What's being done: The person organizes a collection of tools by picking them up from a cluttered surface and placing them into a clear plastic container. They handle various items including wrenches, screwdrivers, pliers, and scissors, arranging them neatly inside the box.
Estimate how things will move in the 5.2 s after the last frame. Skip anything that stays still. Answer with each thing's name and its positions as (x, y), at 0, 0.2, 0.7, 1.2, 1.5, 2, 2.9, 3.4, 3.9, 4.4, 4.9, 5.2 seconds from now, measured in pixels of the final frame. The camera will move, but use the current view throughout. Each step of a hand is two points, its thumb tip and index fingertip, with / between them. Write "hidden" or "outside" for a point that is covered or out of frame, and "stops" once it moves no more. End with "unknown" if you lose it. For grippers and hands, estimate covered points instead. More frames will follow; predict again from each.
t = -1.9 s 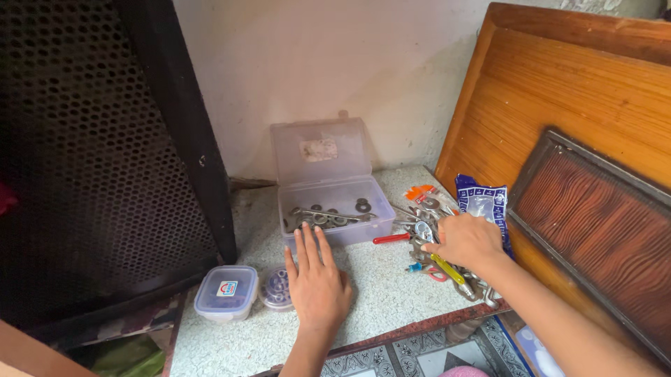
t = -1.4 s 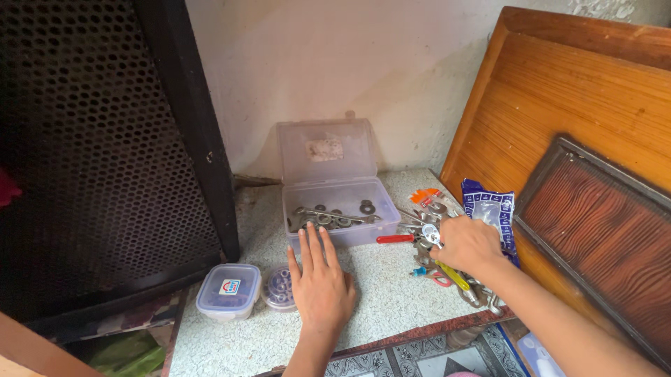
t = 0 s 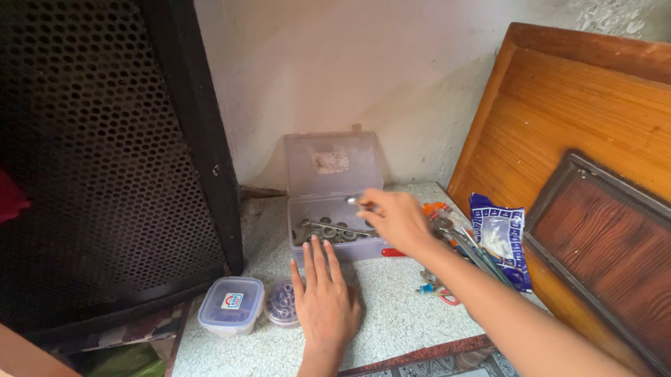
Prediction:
small steel wrench: (363, 205) (323, 217) (326, 232) hidden hidden hidden hidden hidden hidden hidden hidden hidden
green-handled screwdriver: (484, 258) (484, 258) (484, 258) (484, 258) (483, 257) (482, 257) (489, 260) (457, 203) (342, 197) (337, 206) (356, 219) (356, 219)
right hand: (359, 215)/(364, 204) (327, 218)/(326, 211) (332, 237)/(329, 228) (363, 217)/(356, 205) (435, 214)/(428, 204) (479, 243)/(478, 234) (467, 249)/(471, 245) (452, 208)/(449, 201) (336, 201)/(331, 195) (346, 208)/(339, 205) (458, 231)/(463, 221) (458, 245)/(465, 245)

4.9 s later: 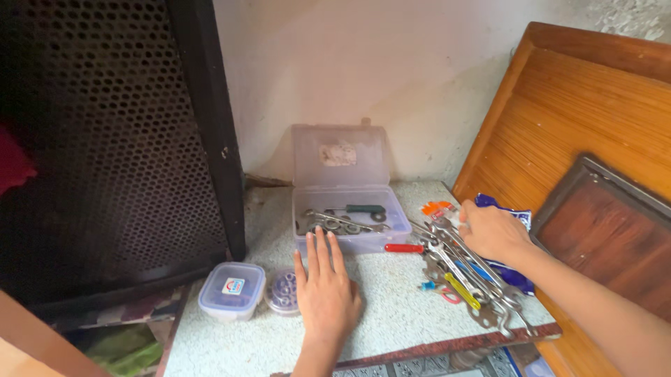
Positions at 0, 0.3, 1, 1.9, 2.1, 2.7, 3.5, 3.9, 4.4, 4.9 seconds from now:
large open-end wrench: (473, 254) (472, 253) (410, 203) (328, 227) stops
short shiny wrench: hidden hidden hidden hidden hidden hidden (475, 285) (474, 277) (463, 229) (353, 202)
right hand: (461, 229)/(466, 219) (461, 243)/(467, 243) (415, 205)/(410, 196) (340, 223)/(332, 218) (347, 222)/(337, 209) (384, 265)/(379, 229) (458, 271)/(469, 269) (464, 273)/(463, 256) (473, 235)/(463, 230) (369, 203)/(361, 197)

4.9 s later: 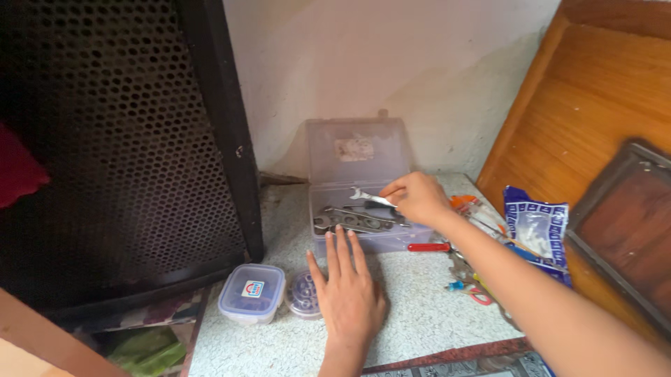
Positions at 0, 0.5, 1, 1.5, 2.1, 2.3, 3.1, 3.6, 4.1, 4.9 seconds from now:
short shiny wrench: (377, 199) (367, 222) (379, 222) hidden hidden hidden hidden hidden hidden hidden
yellow-handled screwdriver: (496, 293) (496, 293) (496, 293) (505, 297) (495, 193) (449, 196) (392, 234) (392, 234) (392, 234) hidden
thin screwdriver shaft with blue end: (458, 286) (458, 286) (458, 286) (458, 286) (458, 286) (458, 286) (458, 286) (456, 289) (436, 217) (369, 244)
left hand: (371, 287)/(347, 229) (372, 285)/(346, 231) (370, 290)/(348, 232) (368, 287)/(348, 231) (369, 288)/(349, 231) (372, 288)/(348, 232) (373, 289)/(348, 229) (371, 288)/(348, 234) (373, 287)/(350, 235) (332, 266)/(328, 254)
right hand: (393, 200)/(385, 194) (385, 219)/(368, 213) (455, 219)/(443, 216) (483, 292)/(508, 303) (499, 192)/(505, 206) (451, 197)/(446, 204) (411, 212)/(405, 204) (450, 298)/(447, 284) (443, 202)/(440, 193) (389, 220)/(386, 217)

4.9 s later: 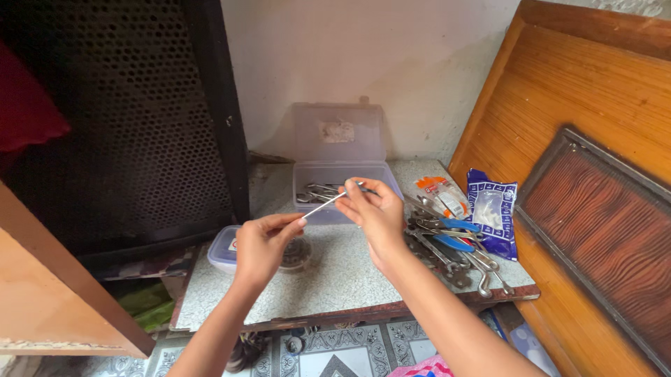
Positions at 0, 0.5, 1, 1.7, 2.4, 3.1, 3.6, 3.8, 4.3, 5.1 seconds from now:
thin screwdriver shaft with blue end: (330, 201) (291, 203) (264, 209) outside outside outside hidden hidden hidden hidden
left hand: (301, 225)/(299, 216) (253, 211)/(264, 220) (244, 210)/(259, 213) (24, 375)/(63, 352) outside (144, 359)/(156, 327) (286, 254)/(296, 225) (304, 244)/(310, 210) (332, 245)/(320, 211) (326, 241)/(324, 213)
right hand: (351, 185)/(350, 184) (339, 181)/(319, 192) (287, 206)/(284, 194) outside/(93, 357) outside (202, 319)/(184, 325) (347, 246)/(331, 248) (387, 239)/(374, 236) (445, 241)/(440, 232) (421, 239)/(426, 244)

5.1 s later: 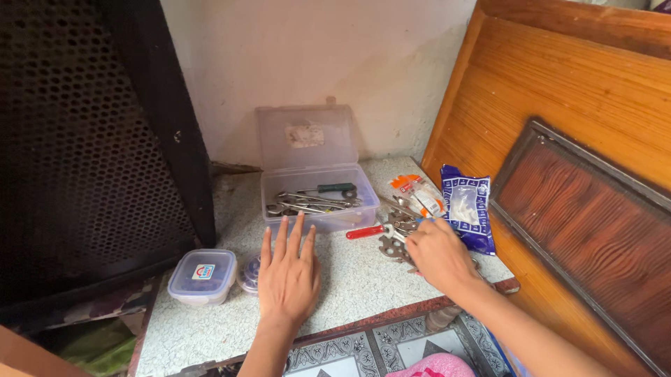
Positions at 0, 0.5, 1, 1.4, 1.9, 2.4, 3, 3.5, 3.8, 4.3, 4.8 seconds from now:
shiny open-end wrench: (411, 245) (397, 218) (325, 193) (312, 201) (312, 201) (312, 201) (312, 201) (312, 201) (312, 201) hidden hidden
blue-handled pliers: (421, 224) (421, 224) (421, 224) (421, 224) (421, 224) (421, 224) (433, 236) (450, 221) (407, 193) (342, 167) (320, 185)
left hand: (313, 257)/(308, 227) (319, 254)/(299, 219) (318, 254)/(298, 219) (324, 252)/(301, 220) (327, 256)/(310, 228) (395, 239)/(401, 210) (431, 237)/(428, 221) (446, 216)/(447, 207) (397, 185)/(402, 175) (299, 171)/(292, 160) (295, 200)/(281, 174)
right hand: (410, 243)/(416, 248) (397, 211)/(390, 218) (345, 189)/(326, 178) (357, 209)/(343, 203) (372, 263)/(360, 259) (379, 249)/(392, 212) (447, 259)/(461, 236) (448, 255)/(473, 231) (424, 203)/(434, 188) (352, 171)/(354, 179) (325, 186)/(330, 191)

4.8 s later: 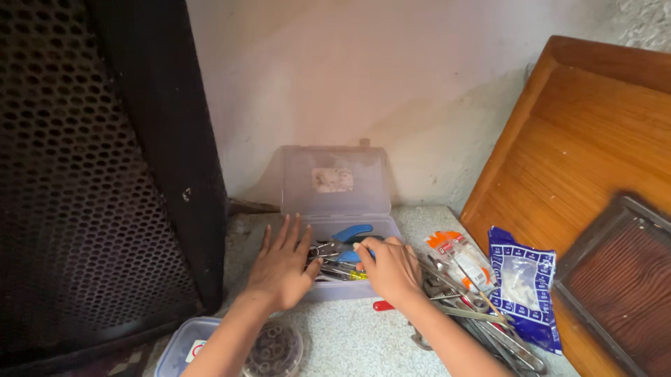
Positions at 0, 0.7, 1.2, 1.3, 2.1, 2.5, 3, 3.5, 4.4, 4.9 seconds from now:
blue-handled pliers: (348, 244) (353, 254) (359, 261) stops
thin wooden paintbrush: (468, 276) (468, 276) (468, 276) (471, 277) (498, 281) (453, 292) (366, 308) (358, 302) stops
left hand: (318, 261)/(305, 226) (316, 259)/(304, 230) (332, 284)/(347, 250) (356, 307)/(365, 264) (378, 329)/(373, 281) (362, 325)/(365, 282) (306, 277)/(315, 277) (284, 278)/(299, 279) (295, 288)/(302, 298) (305, 293)/(311, 299)
right hand: (355, 248)/(359, 251) (373, 251)/(361, 248) (421, 306)/(403, 287) (448, 303)/(434, 282) (506, 282)/(510, 282) (443, 302)/(445, 296) (394, 339)/(389, 323) (391, 324)/(389, 315) (418, 317)/(407, 309) (404, 326)/(403, 315)

